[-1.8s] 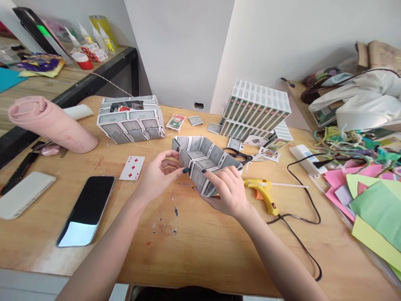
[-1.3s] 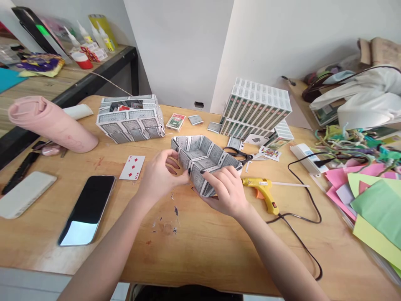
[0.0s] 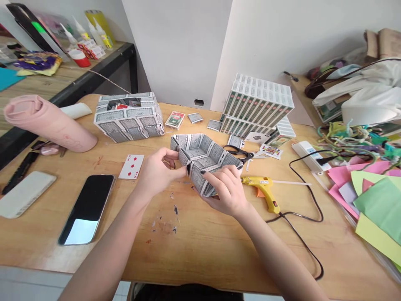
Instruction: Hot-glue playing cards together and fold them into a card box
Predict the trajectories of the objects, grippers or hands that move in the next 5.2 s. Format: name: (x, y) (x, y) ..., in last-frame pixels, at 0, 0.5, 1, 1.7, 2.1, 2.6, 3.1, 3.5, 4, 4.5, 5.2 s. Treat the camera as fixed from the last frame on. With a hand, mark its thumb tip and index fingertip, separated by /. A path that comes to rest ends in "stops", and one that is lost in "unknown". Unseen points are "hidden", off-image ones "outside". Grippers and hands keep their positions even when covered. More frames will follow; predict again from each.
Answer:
right hand: (202, 184)/(200, 175) (203, 184)/(204, 172) (203, 185)/(204, 174) (204, 185)/(203, 178) (204, 186)/(205, 177) (202, 186)/(202, 176) (203, 186)/(203, 177) (203, 187)/(204, 178) (202, 189)/(205, 178) (203, 187)/(207, 175) (203, 185)/(213, 171)

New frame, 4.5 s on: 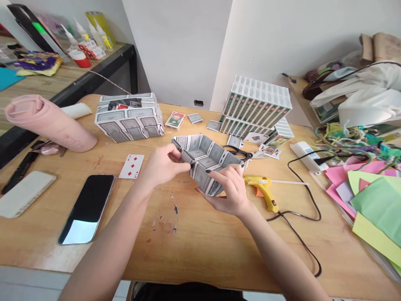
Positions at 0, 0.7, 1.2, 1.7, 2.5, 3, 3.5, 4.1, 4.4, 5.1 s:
open playing-card tray: (206, 161) (207, 161) (207, 161) (207, 158) (208, 155) (196, 157) (198, 171) (204, 190) stops
left hand: (189, 167)/(182, 162) (192, 165)/(184, 158) (191, 163)/(182, 160) (194, 164)/(185, 155) (200, 162)/(191, 151) (189, 167)/(183, 156) (191, 186)/(190, 171) (197, 189)/(200, 170) (193, 191)/(197, 172) (191, 188)/(197, 176)
right hand: (203, 186)/(207, 174) (203, 184)/(213, 170) (204, 184)/(213, 171) (206, 181)/(218, 165) (209, 177)/(227, 157) (206, 180)/(224, 161) (218, 192)/(220, 159) (212, 186)/(208, 167) (208, 186)/(206, 168) (205, 183)/(200, 171)

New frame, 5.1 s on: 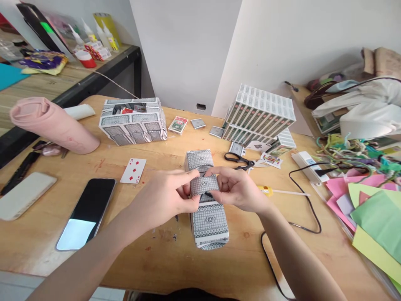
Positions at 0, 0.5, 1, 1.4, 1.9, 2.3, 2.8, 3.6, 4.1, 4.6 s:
open playing-card tray: (206, 200) (206, 201) (211, 198) (213, 196) (212, 197) (213, 195) (212, 197) (205, 190) (206, 189) (208, 187)
left hand: (194, 198)/(201, 186) (195, 193)/(195, 192) (202, 194)/(202, 181) (210, 194)/(203, 176) (206, 197)/(201, 177) (205, 194)/(202, 174) (205, 195)/(202, 183) (182, 202)/(182, 188) (187, 202)/(187, 189) (186, 197)/(184, 185)
right hand: (209, 195)/(204, 181) (209, 199)/(205, 183) (220, 184)/(212, 175) (223, 180)/(220, 173) (221, 195)/(216, 175) (213, 192)/(209, 175) (213, 193)/(212, 176) (190, 204)/(182, 177) (195, 199)/(199, 188) (196, 198)/(195, 182)

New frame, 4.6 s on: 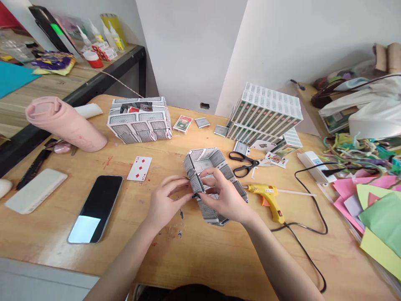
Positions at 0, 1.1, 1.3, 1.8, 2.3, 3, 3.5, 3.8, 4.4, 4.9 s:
open playing-card tray: (213, 185) (214, 179) (210, 176) (212, 176) (216, 174) (214, 175) (205, 179) stops
yellow hot glue gun: (269, 197) (269, 197) (269, 197) (270, 194) (282, 190) (309, 198) (260, 193) (256, 187) (264, 185) (264, 185)
left hand: (191, 195)/(190, 183) (189, 195)/(183, 181) (189, 195)/(183, 178) (195, 191)/(188, 177) (189, 186)/(199, 174) (192, 172)/(203, 172) (195, 177)/(201, 174) (198, 177)/(203, 176) (198, 177)/(202, 175) (200, 178)/(198, 177)
right hand: (201, 196)/(201, 180) (196, 198)/(195, 178) (190, 198)/(188, 177) (265, 196)/(275, 199) (272, 197)/(280, 199) (286, 200)/(283, 197) (243, 198)/(243, 202) (241, 193)/(239, 200) (256, 188)/(247, 199) (253, 186)/(246, 197)

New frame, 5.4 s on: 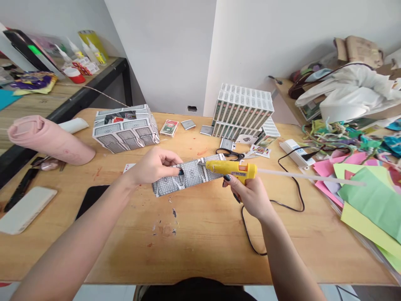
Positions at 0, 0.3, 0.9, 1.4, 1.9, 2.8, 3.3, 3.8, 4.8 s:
yellow hot glue gun: (235, 171) (233, 173) (230, 173) (231, 171) (229, 171) (230, 175) (232, 176) (234, 176) (234, 182)
right hand: (225, 174)/(227, 187) (224, 176)/(227, 191) (220, 178)/(223, 187) (222, 174)/(229, 191) (220, 175)/(228, 191) (220, 179)/(230, 194) (222, 181)/(237, 198) (226, 182)/(232, 197) (226, 188)/(239, 202)

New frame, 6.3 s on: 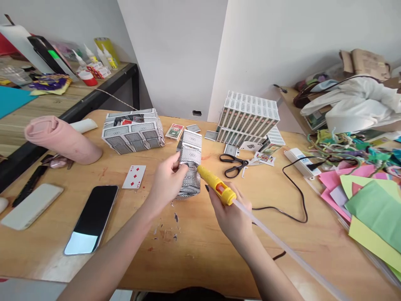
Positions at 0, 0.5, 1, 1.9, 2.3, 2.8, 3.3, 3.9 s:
open playing-card tray: (189, 164) (190, 164) (189, 163) (181, 157) (180, 160) (182, 162) stops
yellow hot glue gun: (217, 186) (216, 183) (219, 183) (213, 168) (211, 164) (214, 165) (215, 167) (215, 170)
left hand: (189, 168)/(193, 151) (189, 166)/(196, 161) (190, 163)/(189, 141) (181, 151)/(181, 148) (173, 155)/(174, 149) (178, 156)/(180, 146) (178, 155)/(178, 149) (179, 155)/(175, 150)
right hand: (211, 189)/(213, 190) (211, 185)/(213, 190) (212, 186)/(215, 189) (208, 171)/(207, 172) (205, 169)/(205, 175) (207, 171)/(208, 177) (207, 173)/(208, 179) (207, 175)/(208, 179)

